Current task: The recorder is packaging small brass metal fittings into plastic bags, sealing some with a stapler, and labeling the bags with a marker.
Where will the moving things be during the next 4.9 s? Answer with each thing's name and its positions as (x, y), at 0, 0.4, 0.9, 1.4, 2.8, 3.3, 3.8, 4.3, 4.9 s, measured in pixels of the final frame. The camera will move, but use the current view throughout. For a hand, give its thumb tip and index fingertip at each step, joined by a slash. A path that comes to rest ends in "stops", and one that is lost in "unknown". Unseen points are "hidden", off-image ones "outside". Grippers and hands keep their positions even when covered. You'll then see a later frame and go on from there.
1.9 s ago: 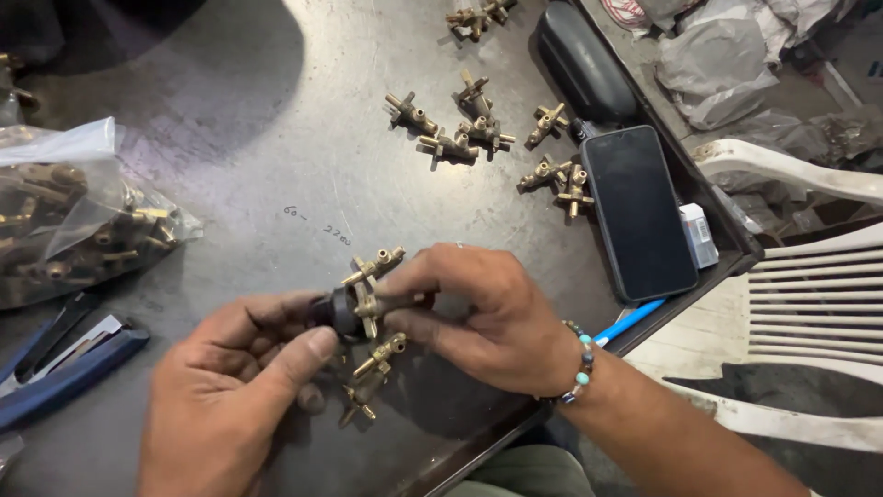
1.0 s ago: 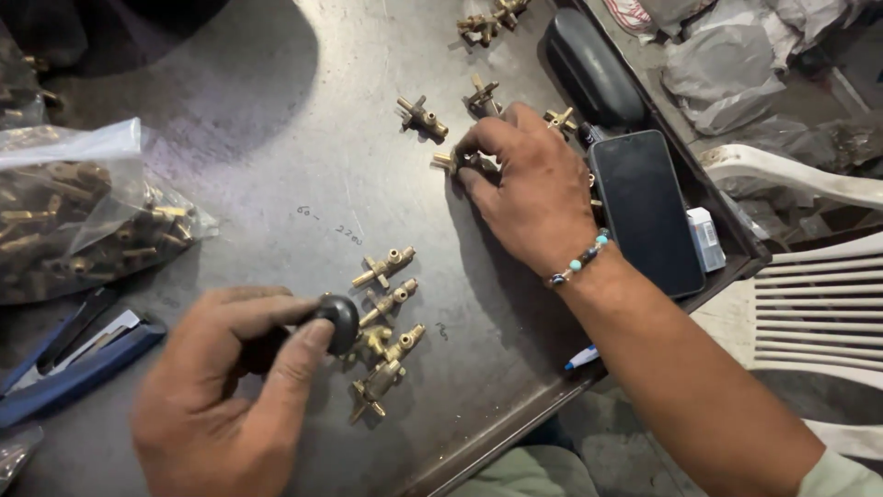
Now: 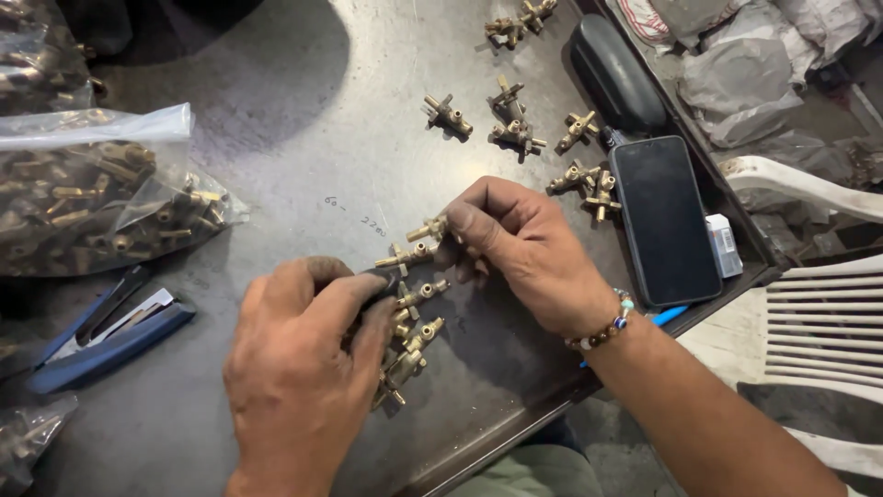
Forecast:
black plastic knob: (378, 287) (361, 267) (389, 274) (388, 284) (384, 282) (328, 296) (309, 305) (306, 315) (321, 323)
brass valve fitting: (441, 226) (420, 257) (415, 263) (421, 280) (421, 261) stops
brass valve fitting: (447, 116) (447, 116) (447, 116) (447, 116) (446, 115) (401, 243) (400, 258) (388, 254) (384, 286)
left hand: (391, 307)/(373, 279) (344, 295)/(324, 250) (374, 298)/(355, 270) (367, 311)/(358, 273) (370, 311)/(355, 284) (297, 344)/(314, 299) (285, 320)/(292, 304) (277, 340)/(285, 315) (288, 335)/(295, 309)
right hand: (459, 213)/(449, 230) (442, 250)/(424, 248) (448, 248)/(430, 251) (449, 282)/(433, 261) (447, 123)/(464, 109) (443, 224)/(423, 237) (442, 228)/(436, 262) (435, 234)/(424, 262) (421, 272)/(411, 281)

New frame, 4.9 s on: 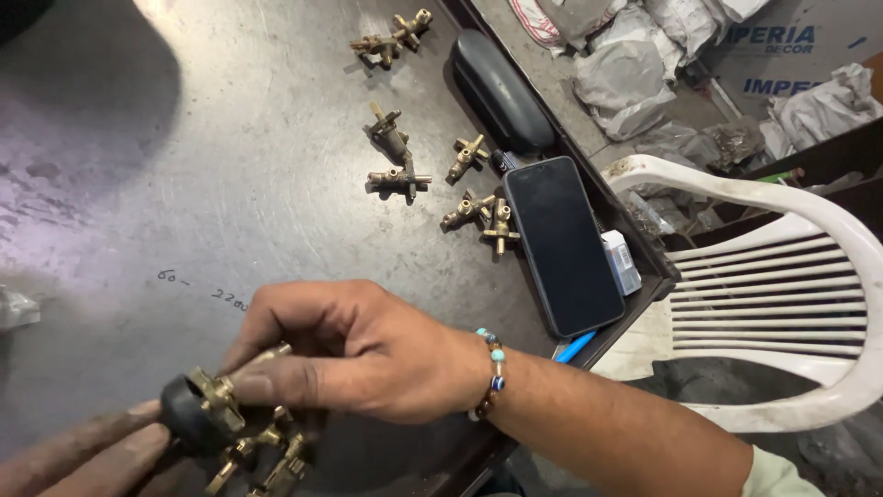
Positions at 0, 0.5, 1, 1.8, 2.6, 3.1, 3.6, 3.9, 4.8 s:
black plastic knob: (190, 416) (207, 406) (231, 377) (185, 377) (171, 380) (152, 384) (221, 375) (211, 375) (219, 387)
brass valve fitting: (232, 391) (241, 389) (363, 318) stops
brass valve fitting: (397, 181) (397, 181) (405, 180) (254, 306) (203, 362) (270, 305) stops
brass valve fitting: (386, 137) (386, 137) (386, 137) (386, 137) (386, 137) (386, 137) (386, 137) (362, 129) (288, 352)
left hand: (142, 442)/(151, 406) (186, 444)/(168, 413) (214, 433)/(215, 399) (173, 414)/(128, 396) (136, 405)/(150, 379) (174, 421)/(124, 404) (209, 419)/(174, 389) (205, 413)/(164, 389) (210, 428)/(173, 396)
right hand: (261, 382)/(259, 386) (246, 379)/(270, 386) (388, 203)/(394, 156) (271, 287)/(268, 271) (227, 375)/(200, 358) (292, 294)/(288, 284) (395, 142)/(417, 111) (363, 156)/(378, 140) (311, 364)/(275, 340)

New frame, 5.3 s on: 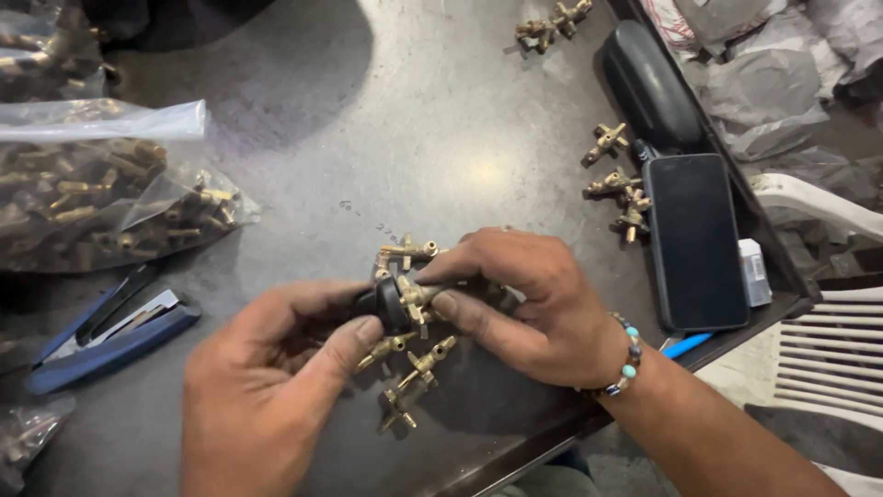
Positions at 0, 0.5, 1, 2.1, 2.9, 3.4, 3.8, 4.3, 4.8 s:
black plastic knob: (388, 304) (357, 285) (398, 306) (392, 301) (385, 303) (384, 301) (356, 307) (376, 308) (384, 306)
brass valve fitting: (419, 295) (443, 259) stops
brass valve fitting: (606, 142) (606, 142) hidden (475, 211) (417, 291) (418, 294) hidden hidden hidden
brass valve fitting: (608, 185) (597, 186) (587, 186) (521, 271) (521, 271) (521, 271) (521, 271) (516, 259) (532, 262)
brass valve fitting: (633, 214) (618, 216) (604, 218) (520, 301) stops
left hand: (365, 326)/(364, 293) (349, 321)/(330, 291) (380, 332)/(370, 305) (379, 339)/(364, 307) (362, 324)/(357, 295) (366, 333)/(353, 309) (355, 330)/(339, 301) (358, 326)/(346, 279) (373, 328)/(362, 298)
right hand: (442, 304)/(430, 280) (525, 260)/(506, 192) (615, 214)/(571, 169) (484, 218)/(486, 197) (437, 317)/(438, 293) (431, 297)/(426, 282) (542, 213)/(529, 176) (527, 273)/(519, 248) (531, 282)/(514, 256)

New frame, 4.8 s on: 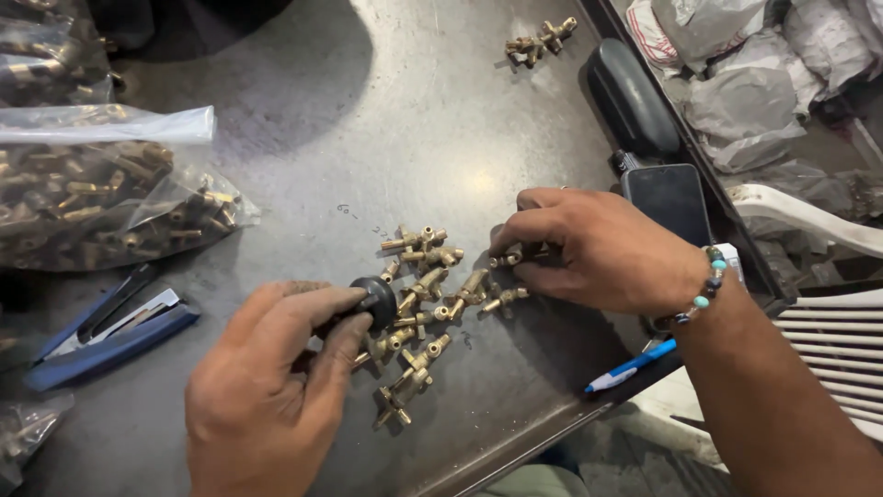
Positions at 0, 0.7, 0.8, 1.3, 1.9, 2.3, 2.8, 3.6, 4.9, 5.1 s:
black plastic knob: (371, 301) (388, 299) (390, 304) (381, 306) (368, 318) (397, 304) (389, 303) (376, 300) (394, 313) (388, 312)
brass valve fitting: (515, 255) (443, 268) (433, 275) (449, 285) (445, 298) (443, 297) hidden hidden hidden hidden
brass valve fitting: (504, 300) hidden hidden hidden hidden hidden (514, 293) (466, 259) (450, 288) (445, 290)
left hand: (361, 322)/(350, 293) (366, 320)/(350, 293) (370, 325)/(354, 299) (356, 332)/(342, 303) (344, 334)/(343, 313) (382, 336)/(378, 309) (376, 332)/(365, 296) (360, 318)/(350, 288) (379, 336)/(368, 305) (373, 333)/(359, 304)
right hand: (515, 276)/(498, 251) (466, 277)/(461, 248) (458, 287)/(450, 260) (467, 301)/(458, 278) (465, 326)/(457, 305) (489, 271)/(479, 247) (530, 310)/(526, 282) (482, 272)/(463, 260) (473, 295)/(448, 282) (466, 297)/(443, 284)

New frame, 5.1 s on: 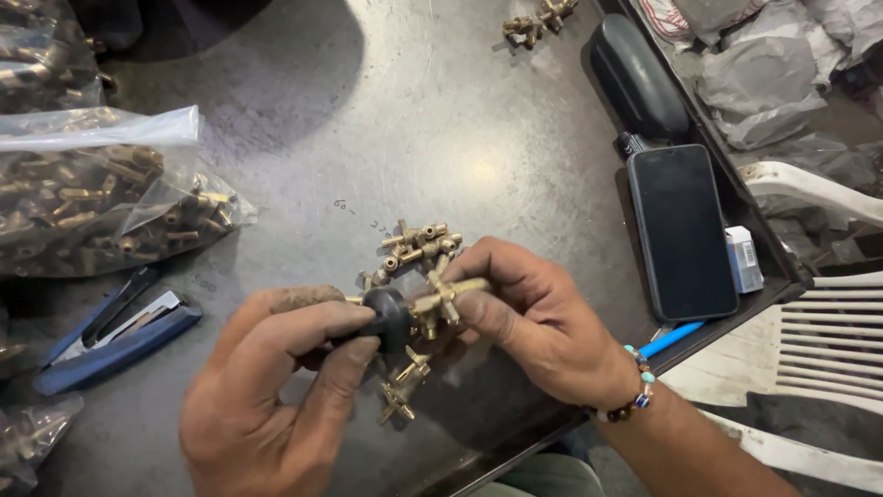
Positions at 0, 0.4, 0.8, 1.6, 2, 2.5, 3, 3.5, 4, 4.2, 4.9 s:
black plastic knob: (386, 320) (393, 311) (407, 319) (408, 333) (361, 312) (387, 318) (385, 316) (364, 306) (361, 333) (352, 322) (379, 316)
brass valve fitting: (446, 295) (445, 292) (442, 306) (439, 314) (411, 312) hidden hidden hidden hidden hidden hidden
brass valve fitting: (521, 30) (521, 30) (521, 30) (521, 30) (521, 30) (513, 36) (469, 184) (417, 286) (407, 321) (414, 309) (416, 297)
left hand: (372, 343)/(357, 314) (371, 341)/(351, 312) (386, 351)/(369, 317) (376, 367)/(378, 346) (341, 345)/(316, 315) (369, 341)/(357, 318) (372, 350)/(356, 317) (350, 346)/(327, 310) (334, 341)/(334, 308) (334, 339)/(326, 310) (363, 350)/(353, 319)
right hand: (467, 302)/(444, 289) (460, 307)/(450, 287) (453, 323)/(435, 304) (448, 317)/(444, 317) (477, 215)/(484, 150) (535, 56)/(531, 33) (493, 194)/(492, 174) (452, 285)/(444, 260) (450, 327)/(442, 305) (446, 331)/(441, 301) (485, 212)/(495, 170)

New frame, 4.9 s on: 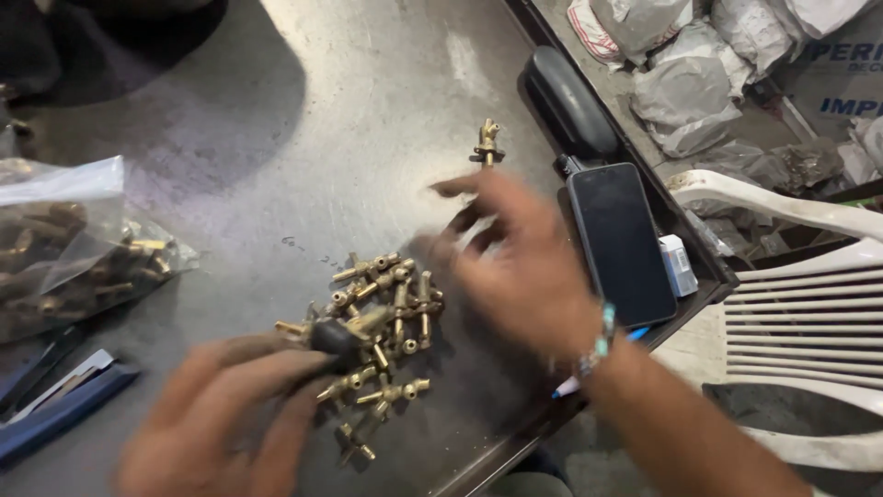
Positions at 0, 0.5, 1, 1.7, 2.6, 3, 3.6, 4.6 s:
black plastic knob: (334, 345) (330, 360) (314, 350) (303, 341) (317, 331) (327, 339) (285, 317) (305, 321)
brass valve fitting: (487, 144) (477, 144) (381, 254) (354, 302) (346, 326) (366, 315) hidden hidden
left hand: (320, 381)/(307, 351) (325, 385)/(312, 363) (302, 380)/(284, 334) (292, 373)/(269, 350) (288, 349)/(297, 326) (305, 374)/(296, 350) (281, 353)/(246, 335) (297, 354)/(268, 329)
right hand: (430, 233)/(436, 192) (464, 158)/(488, 145) (414, 246)/(397, 228) (384, 310)/(371, 287) (368, 340)/(361, 322) (381, 323)/(371, 303) (370, 317)/(354, 232) (323, 424)/(304, 350)

